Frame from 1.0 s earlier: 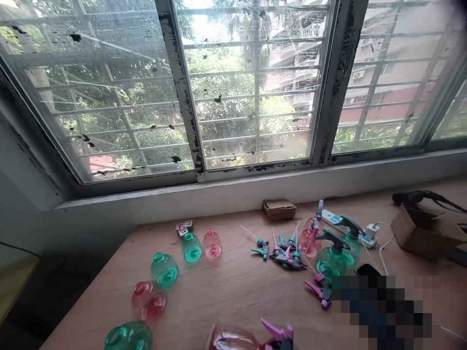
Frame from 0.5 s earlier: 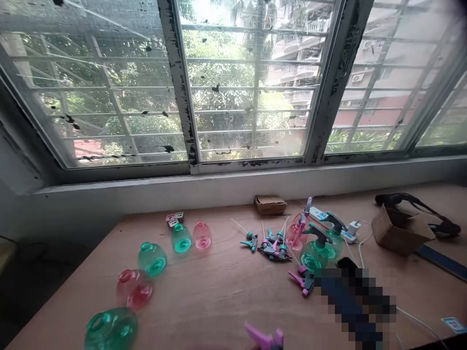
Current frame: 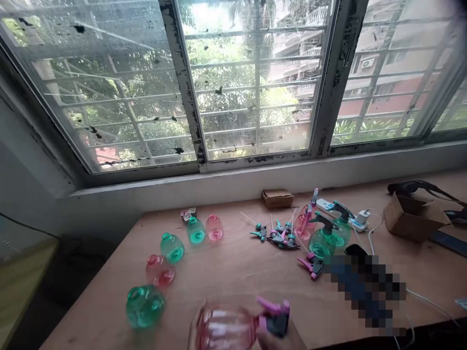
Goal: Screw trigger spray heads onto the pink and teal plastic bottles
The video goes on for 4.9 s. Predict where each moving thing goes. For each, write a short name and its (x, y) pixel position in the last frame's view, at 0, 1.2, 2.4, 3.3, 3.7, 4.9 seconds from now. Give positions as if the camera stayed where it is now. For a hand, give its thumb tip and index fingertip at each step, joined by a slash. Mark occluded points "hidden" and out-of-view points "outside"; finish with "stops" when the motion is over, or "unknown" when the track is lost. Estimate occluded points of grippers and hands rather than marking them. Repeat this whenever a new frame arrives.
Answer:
translucent pink plastic bottle: (228, 328) (243, 302) (245, 302) (244, 303) (245, 300) (246, 298)
pink and grey trigger spray head: (275, 318) (282, 295) stops
left hand: (222, 298)/(220, 286) (239, 313)/(228, 281) (249, 325)/(228, 279) (242, 315)/(228, 281) (244, 320)/(226, 281) (245, 320)/(228, 281)
right hand: (258, 308)/(254, 304) (268, 297)/(270, 302) stops

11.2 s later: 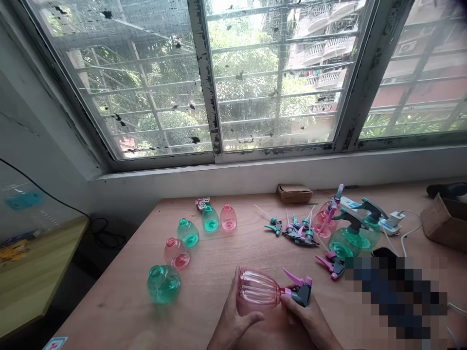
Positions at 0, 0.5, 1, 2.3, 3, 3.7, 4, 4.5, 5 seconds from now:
left hand: (260, 314)/(239, 269) (256, 308)/(241, 270) (254, 305)/(241, 270) (260, 310)/(240, 267) (261, 312)/(241, 266) (258, 307)/(242, 268) (260, 309)/(240, 267) stops

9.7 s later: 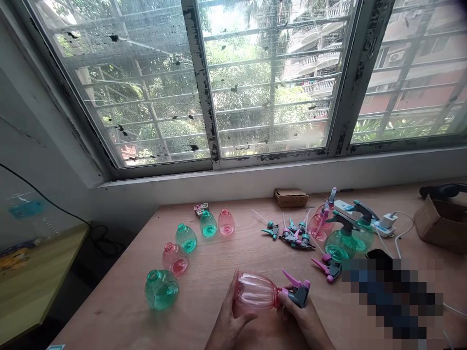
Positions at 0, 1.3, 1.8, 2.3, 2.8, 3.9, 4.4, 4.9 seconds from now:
left hand: (254, 314)/(238, 274) (257, 317)/(238, 272) (255, 315)/(238, 274) (256, 315)/(237, 273) (255, 313)/(238, 272) (252, 303)/(241, 272) (253, 300)/(241, 271) (249, 296)/(241, 272)

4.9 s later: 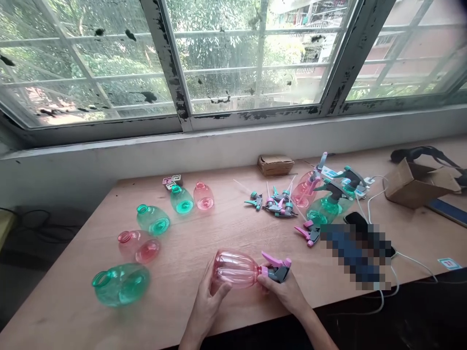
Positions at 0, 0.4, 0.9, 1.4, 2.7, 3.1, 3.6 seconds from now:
translucent pink plastic bottle: (236, 269) (234, 271) (240, 269) (232, 273) (230, 266) (229, 264) (281, 181)
pink and grey trigger spray head: (277, 269) (277, 270) (282, 266) (274, 273) (266, 263) (266, 257) (290, 161)
left hand: (229, 281)/(219, 253) (228, 286)/(216, 254) (230, 283)/(221, 249) (210, 254)/(219, 250) (211, 252)/(216, 248) (210, 250)/(218, 246) (220, 248)/(223, 243)
right hand: (258, 274)/(259, 272) (260, 274)/(260, 277) (276, 258)/(265, 269) (271, 271)/(264, 268) (264, 256)/(256, 261) (260, 257)/(254, 257) (289, 166)/(290, 171)

